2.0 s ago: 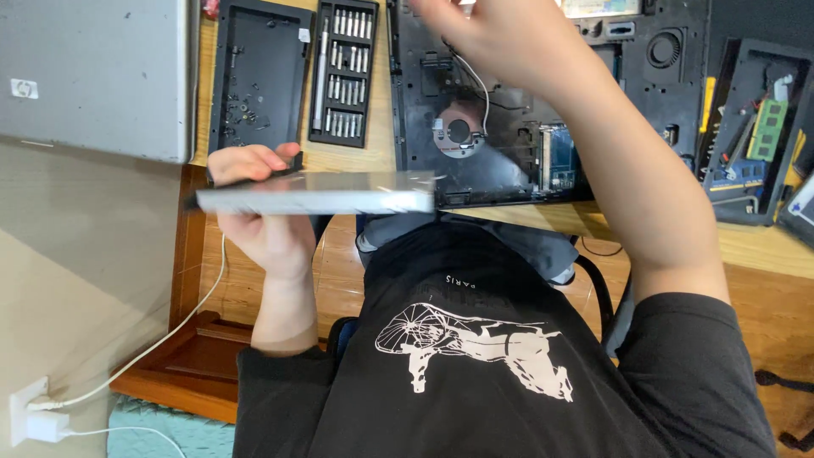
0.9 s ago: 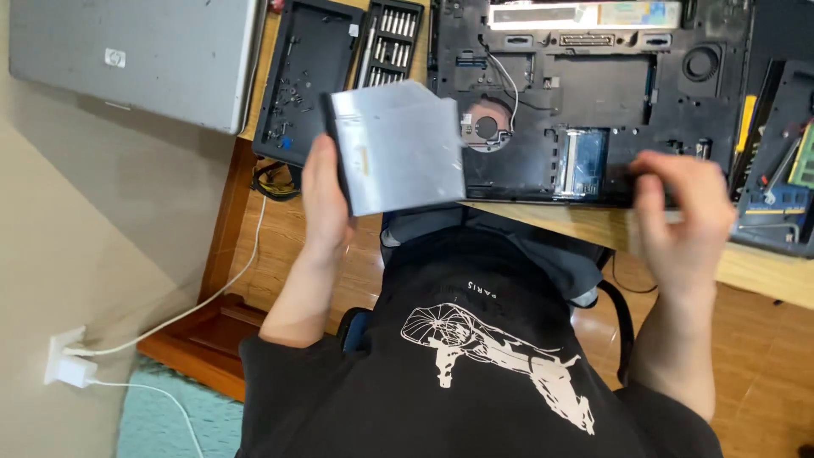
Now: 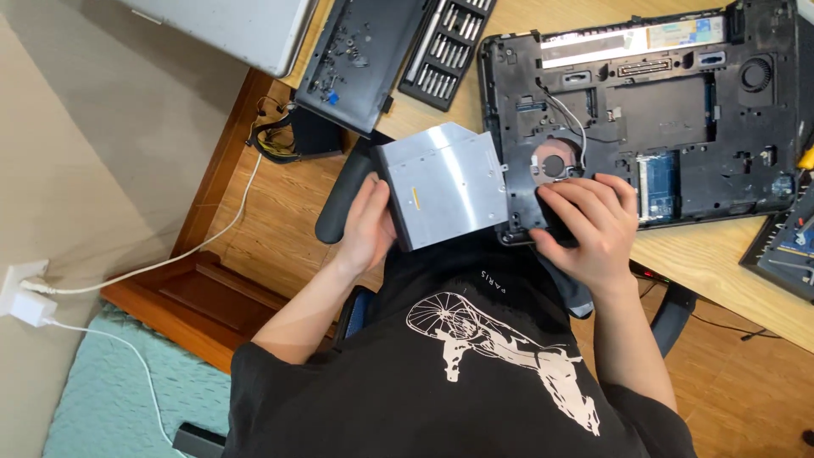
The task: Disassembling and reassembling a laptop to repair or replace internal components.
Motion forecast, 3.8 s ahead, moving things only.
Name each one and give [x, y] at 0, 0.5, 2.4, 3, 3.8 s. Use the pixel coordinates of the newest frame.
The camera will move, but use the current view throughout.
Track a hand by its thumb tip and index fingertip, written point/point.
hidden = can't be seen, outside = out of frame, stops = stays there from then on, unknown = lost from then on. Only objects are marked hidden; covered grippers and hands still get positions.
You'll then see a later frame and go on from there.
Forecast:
silver optical drive: [441, 186] [445, 191] [482, 207] [476, 207] [434, 213]
black Dell laptop: [642, 125] [632, 134] hidden [584, 177] [569, 197]
left hand: [380, 182]/[397, 181] [384, 187]/[401, 188] [458, 204]/[490, 209] [455, 197]/[479, 213] [420, 174]/[453, 182]
right hand: [532, 225]/[546, 190] [555, 213]/[549, 198] unknown

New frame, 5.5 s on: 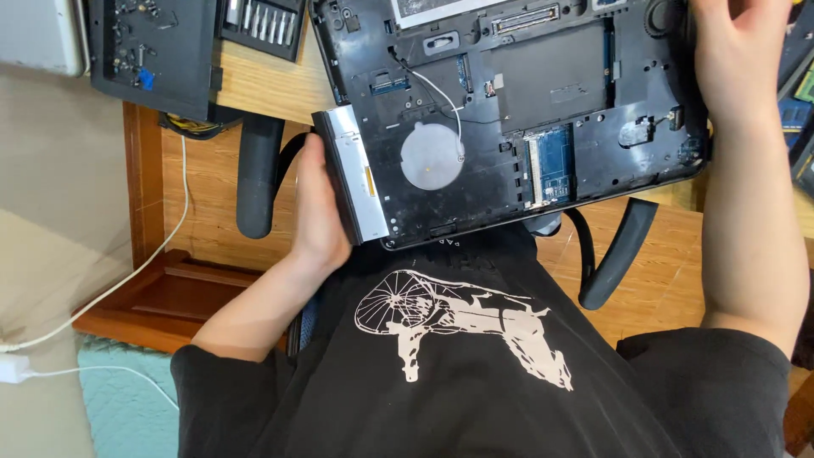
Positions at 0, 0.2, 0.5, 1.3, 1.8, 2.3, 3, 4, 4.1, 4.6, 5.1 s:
silver optical drive: [355, 174] [350, 173] [350, 169] [338, 186] [351, 195] [325, 198] [481, 159] [778, 167] [804, 168] outside outside
black Dell laptop: [509, 95] [510, 92] [512, 88] [493, 93] [511, 100] [525, 98] [662, 54] [619, 54] [611, 50] [566, 86] outside
left hand: [308, 138]/[364, 135] [323, 142]/[359, 128] [353, 147]/[374, 136] [324, 146]/[340, 163] [345, 174]/[353, 183] [290, 188]/[306, 174] [358, 128]/[350, 114] [480, 185]/[545, 133] [477, 175]/[534, 102] [476, 170]/[524, 138] [567, 191]/[621, 97]

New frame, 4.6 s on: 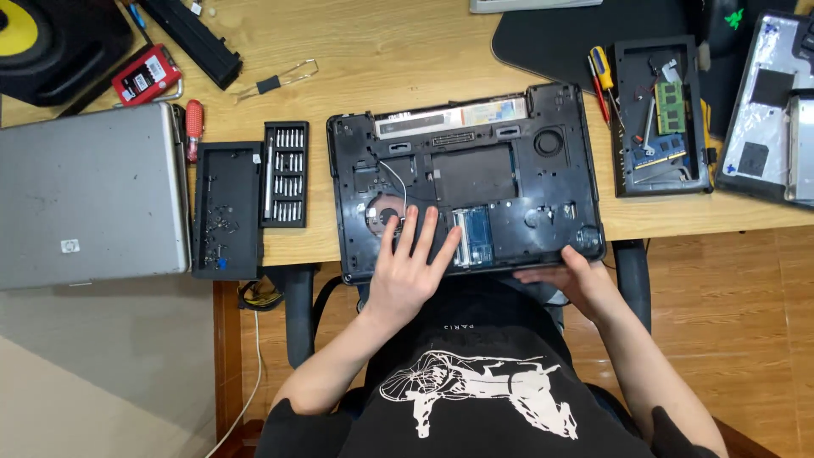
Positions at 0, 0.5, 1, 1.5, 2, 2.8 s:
black Dell laptop: [466, 184] [568, 121] [426, 129] [456, 165] stops
left hand: [436, 254]/[456, 224] [485, 251]/[459, 188] [444, 222]/[439, 203] [463, 256]/[481, 247] [462, 255]/[488, 265] [462, 286]/[473, 263]
right hand: [564, 247]/[531, 244] [574, 248]/[588, 189] [497, 193]/[499, 143] [497, 201]/[491, 165] [484, 187]/[472, 141] [492, 262]/[483, 217]

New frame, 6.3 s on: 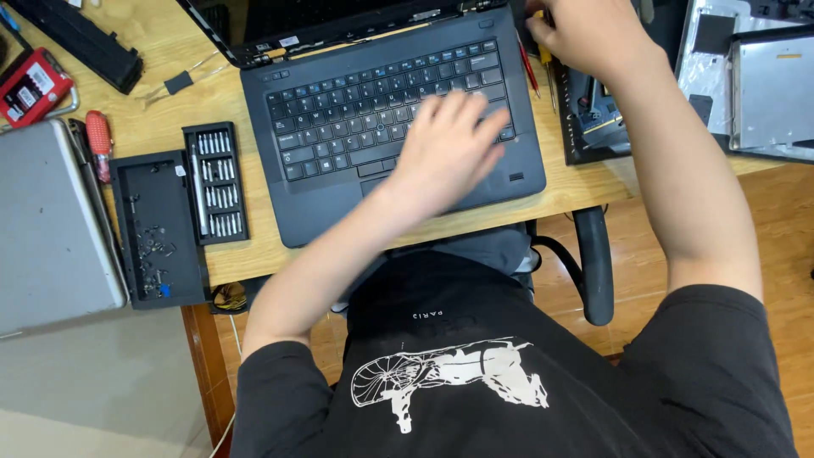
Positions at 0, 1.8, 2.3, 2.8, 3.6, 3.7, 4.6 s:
yellow-handled screwdriver: [543, 46] hidden outside outside outside outside outside
left hand: [495, 152]/[500, 113] [484, 88]/[492, 44] [503, 108]/[514, 66] [502, 111]/[514, 67] [509, 109]/[518, 65] [509, 109]/[520, 65] [507, 116]/[534, 83]

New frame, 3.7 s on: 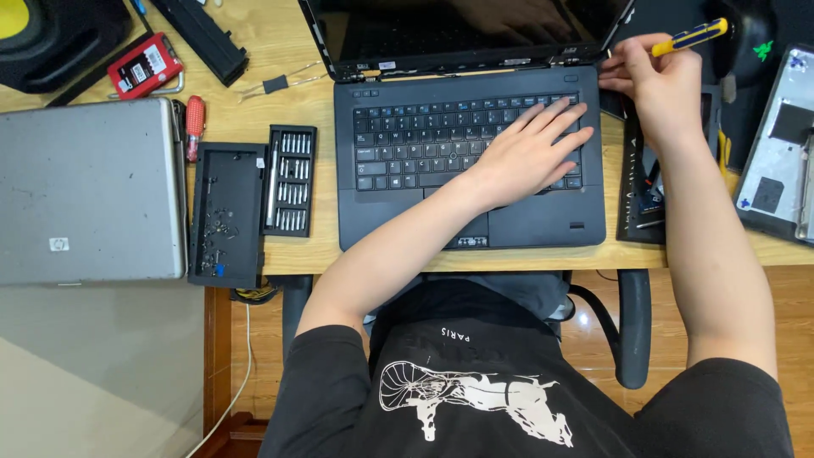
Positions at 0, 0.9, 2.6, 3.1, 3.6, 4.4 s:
left hand: [572, 166]/[590, 128] [569, 171]/[601, 146] [563, 167]/[583, 128] stops
right hand: [629, 42]/[620, 48] [659, 50]/[643, 58] unknown

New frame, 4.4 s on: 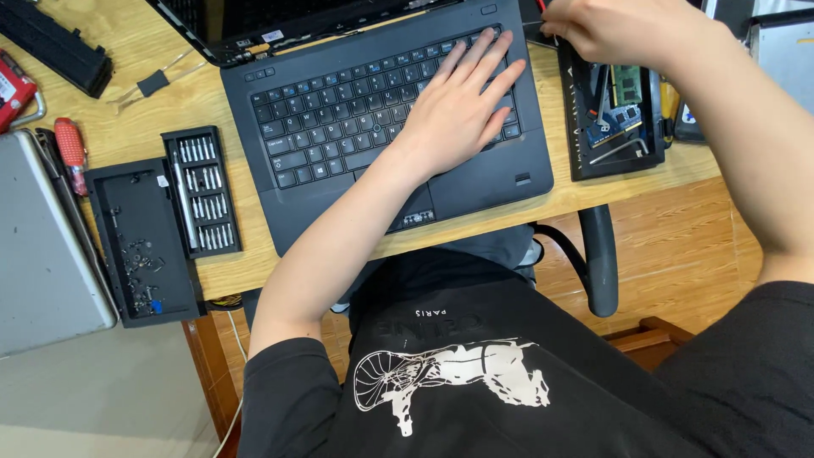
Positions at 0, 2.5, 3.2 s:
left hand: [505, 109]/[520, 60] [506, 109]/[502, 47] [504, 110]/[501, 48]

